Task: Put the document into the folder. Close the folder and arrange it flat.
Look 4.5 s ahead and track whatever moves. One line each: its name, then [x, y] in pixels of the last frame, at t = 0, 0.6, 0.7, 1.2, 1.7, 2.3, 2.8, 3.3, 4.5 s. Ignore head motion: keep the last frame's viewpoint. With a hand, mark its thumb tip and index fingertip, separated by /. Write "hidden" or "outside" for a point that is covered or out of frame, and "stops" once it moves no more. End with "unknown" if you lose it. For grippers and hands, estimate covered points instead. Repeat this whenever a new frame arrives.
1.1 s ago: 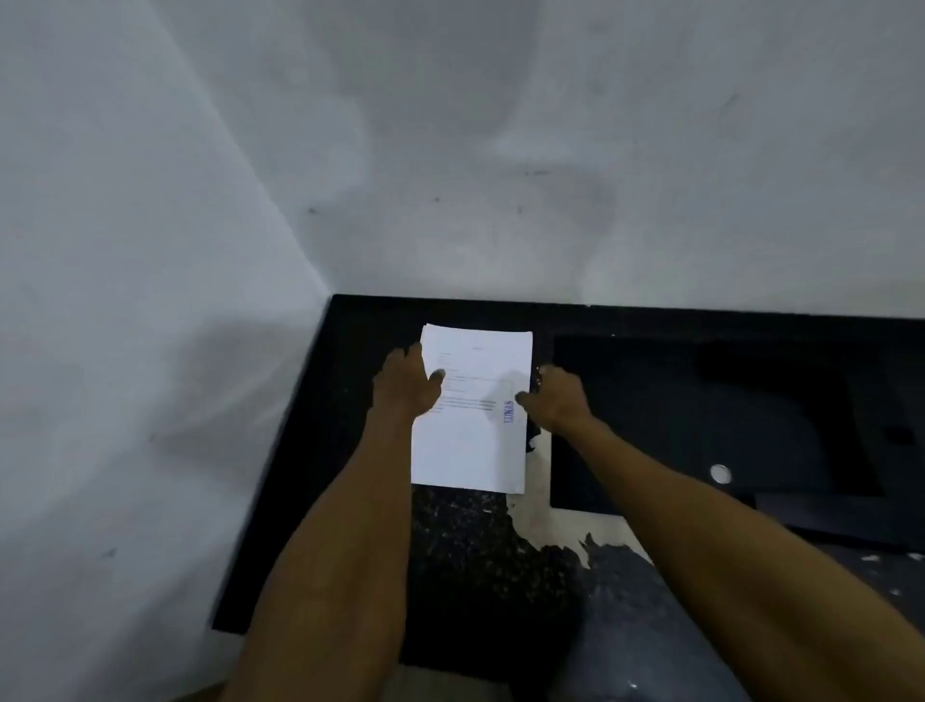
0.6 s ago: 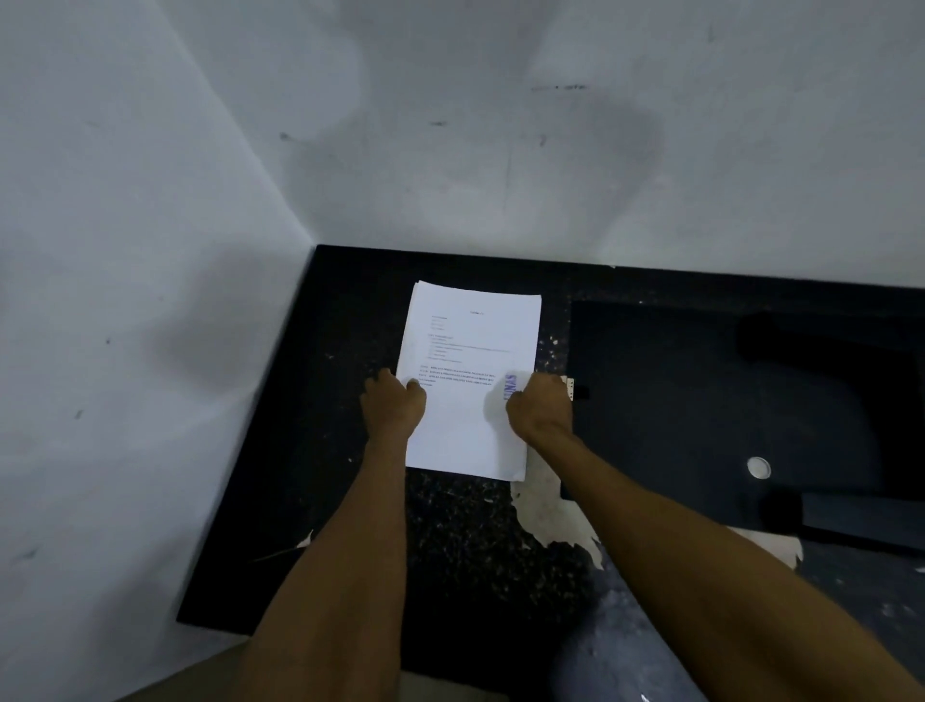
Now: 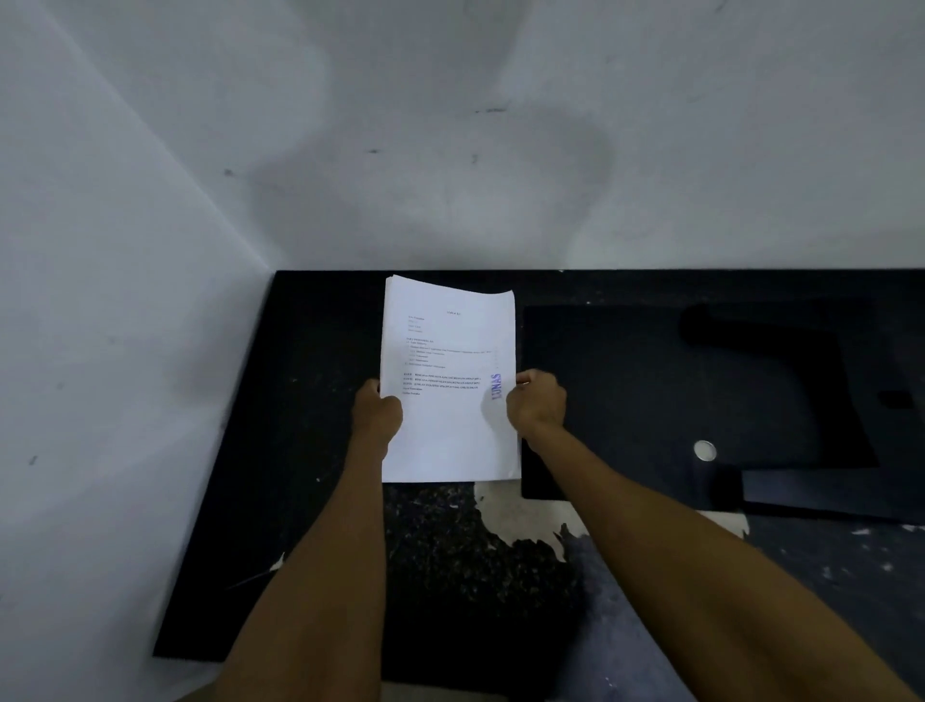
white printed document stack: [449, 381] [630, 403] [641, 403] [648, 407] [765, 404] [789, 398] [789, 398] [789, 398] hidden
black folder: [715, 405] [715, 405] [715, 405] [715, 405] [715, 405] [715, 405] [708, 400] [789, 389] [838, 406]
left hand: [391, 408]/[400, 390] [566, 419]/[574, 407] [575, 418]/[583, 407] [590, 422]/[593, 410] [714, 399]/[686, 383] [700, 344]/[673, 331] [660, 302]/[630, 290] [757, 231]/[707, 238] [805, 404]/[781, 349]
right hand: [530, 392]/[520, 385] [732, 416]/[711, 410] [743, 414]/[722, 408] [873, 386]/[882, 362] [871, 395]/[909, 384] [902, 399]/[908, 385] [906, 403]/[909, 381] outside/[918, 378] outside/[917, 393]

